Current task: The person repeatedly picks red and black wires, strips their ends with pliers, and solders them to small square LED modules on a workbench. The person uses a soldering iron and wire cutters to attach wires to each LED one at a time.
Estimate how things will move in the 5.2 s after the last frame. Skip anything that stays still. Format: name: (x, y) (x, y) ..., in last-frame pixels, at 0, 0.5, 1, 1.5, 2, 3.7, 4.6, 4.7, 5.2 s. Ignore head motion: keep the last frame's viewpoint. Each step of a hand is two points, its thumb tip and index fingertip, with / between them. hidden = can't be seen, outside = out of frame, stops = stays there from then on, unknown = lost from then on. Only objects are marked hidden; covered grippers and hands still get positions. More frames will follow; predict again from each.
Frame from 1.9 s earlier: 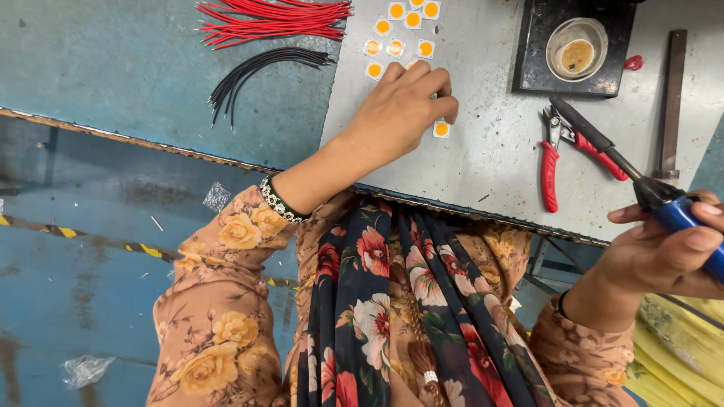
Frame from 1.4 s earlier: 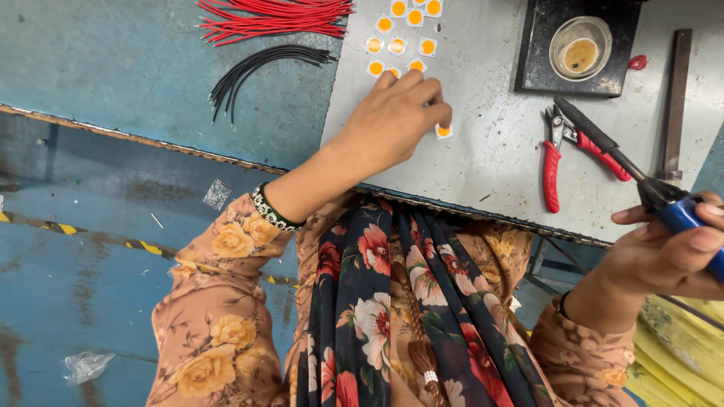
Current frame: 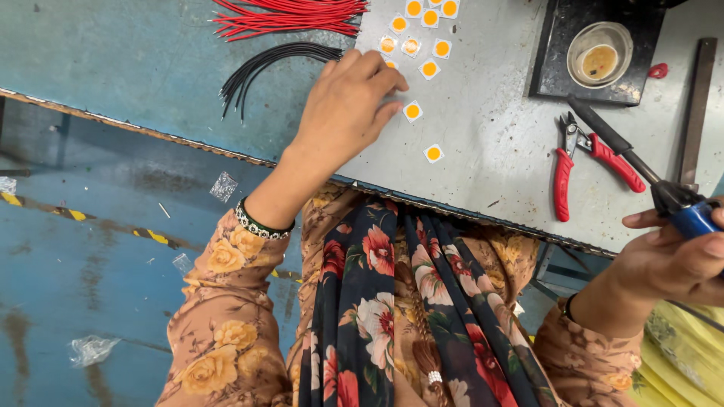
blue soldering iron: (670, 197) (669, 198) (667, 199) (666, 196) (669, 198) (671, 192) (590, 201) (585, 200) (546, 208)
square LED module: (413, 111) (413, 110) (413, 128) (427, 124) stops
square LED module: (429, 69) (429, 69) (429, 69) (429, 69) (409, 91) (418, 110) stops
left hand: (397, 110)/(401, 91) (411, 127)/(418, 103) (420, 118)/(405, 100) (424, 128)/(423, 108) (396, 76)/(418, 69) (329, 19)/(317, 12) (394, 156)/(400, 148) (398, 161)/(403, 153) (412, 154)/(416, 149)
right hand: (718, 244)/(711, 216) (714, 243)/(714, 219) (712, 241)/(713, 215) (713, 238)/(715, 212) (716, 238)/(721, 212) (723, 236)/(714, 212) (622, 217)/(629, 201) (619, 214)/(627, 196) (552, 231)/(576, 208)

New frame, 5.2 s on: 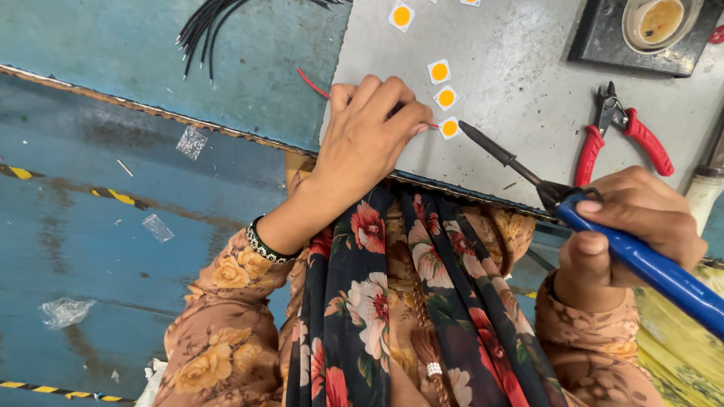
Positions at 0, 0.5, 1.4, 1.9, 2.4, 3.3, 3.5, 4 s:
blue soldering iron: (577, 206) (576, 207) (561, 209) (554, 207) (543, 209) (538, 209) (533, 213) (542, 207)
right hand: (584, 236)/(609, 207) (577, 233)/(600, 206) (543, 212)/(566, 191) (528, 209)/(554, 190) (512, 204)/(541, 192) (511, 204)/(540, 192) (506, 203)/(532, 196) (521, 203)/(543, 191)

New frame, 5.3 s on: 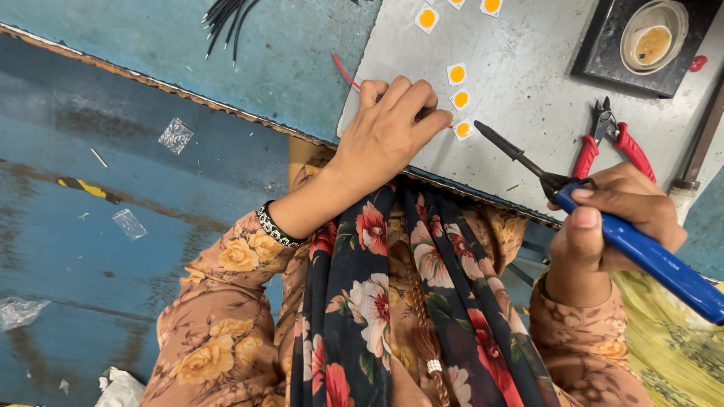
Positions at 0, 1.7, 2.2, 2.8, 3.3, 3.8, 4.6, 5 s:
blue soldering iron: (586, 206) (658, 212) (668, 218) (668, 212) (624, 192) (588, 187) (569, 178) (573, 179)
short red wire: hidden hidden outside (394, 49) (371, 81) stops
right hand: (587, 206)/(602, 193) outside/(693, 220) outside/(706, 228) outside/(708, 221) (664, 211)/(663, 188) (578, 187)/(587, 165) (555, 167)/(567, 155) (558, 167)/(570, 158)

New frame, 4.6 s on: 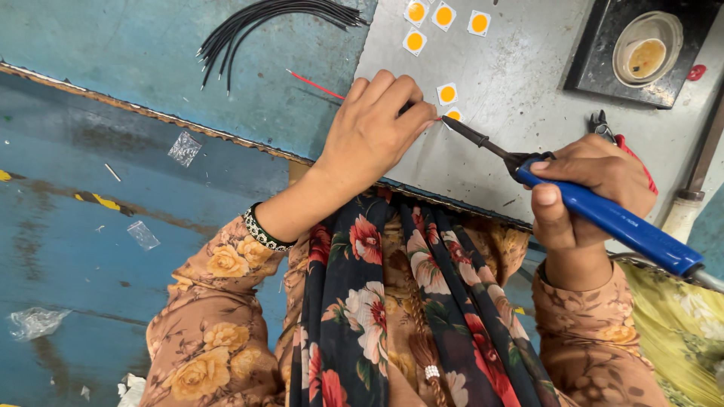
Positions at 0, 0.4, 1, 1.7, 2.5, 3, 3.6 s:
blue soldering iron: (554, 188) (557, 189) (547, 191) (529, 194) (538, 188) (555, 193) (594, 191)
right hand: (538, 177)/(551, 165) (540, 177)/(554, 168) (530, 176)/(543, 170) (511, 174)/(523, 174) (524, 165)/(535, 163) (553, 179)/(555, 172) (620, 194)/(623, 179)

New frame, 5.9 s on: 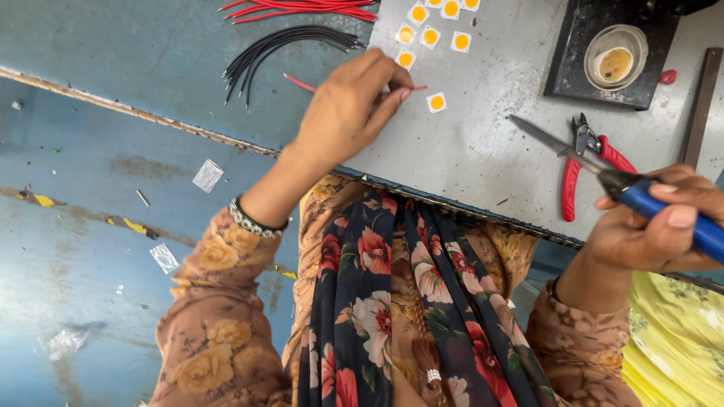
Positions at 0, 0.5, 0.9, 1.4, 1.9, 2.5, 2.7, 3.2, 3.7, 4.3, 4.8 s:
blue soldering iron: (636, 192) (674, 148) (707, 109) outside hidden hidden hidden hidden hidden hidden hidden
red-handled wire cutters: (588, 151) (588, 151) (588, 151) (588, 151) (563, 152) (479, 199) (478, 200) (476, 202) (485, 199) (512, 196) (512, 194)
short red wire: (353, 94) (338, 119) (343, 119) (348, 121) (364, 141) (382, 170) (382, 171) (383, 173) (382, 173) (241, 77) (260, 50)
left hand: (408, 93)/(402, 86) (388, 118)/(387, 109) (397, 120)/(395, 115) (399, 123)/(401, 117) (424, 141)/(426, 133) (435, 169)/(445, 154) (435, 172)/(445, 158) (435, 174)/(446, 162) (432, 174)/(442, 162) (306, 48)/(298, 29) (319, 23)/(307, 13)

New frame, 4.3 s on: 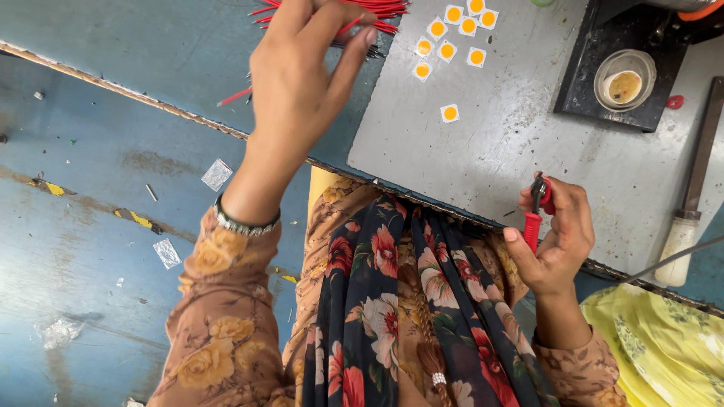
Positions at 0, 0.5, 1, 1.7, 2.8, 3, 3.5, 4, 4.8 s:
red-handled wire cutters: (539, 207) (539, 205) (527, 203) (489, 195) (486, 206) (486, 206) (521, 199) (545, 191) (531, 169)
short red wire: (294, 66) (305, 44) (309, 43) (369, 122) (388, 162) (387, 162) hidden hidden hidden
short red wire: hidden hidden (330, 25) (390, 119) (404, 174) (404, 174) hidden hidden hidden
left hand: (358, 44)/(355, 25) (364, 24)/(355, 13) (372, 33)/(366, 19) (434, 128)/(441, 112) (447, 175)/(460, 168) (446, 175)/(459, 169) (412, 128)/(416, 128) (383, 6)/outside (404, 23)/(401, 4)
right hand: (506, 224)/(540, 181) (506, 222)/(544, 176) (497, 221)/(533, 174) (467, 214)/(492, 167) (468, 223)/(486, 181) (468, 221)/(487, 182) (494, 209)/(518, 175) (516, 208)/(539, 168) (553, 185)/(491, 164)

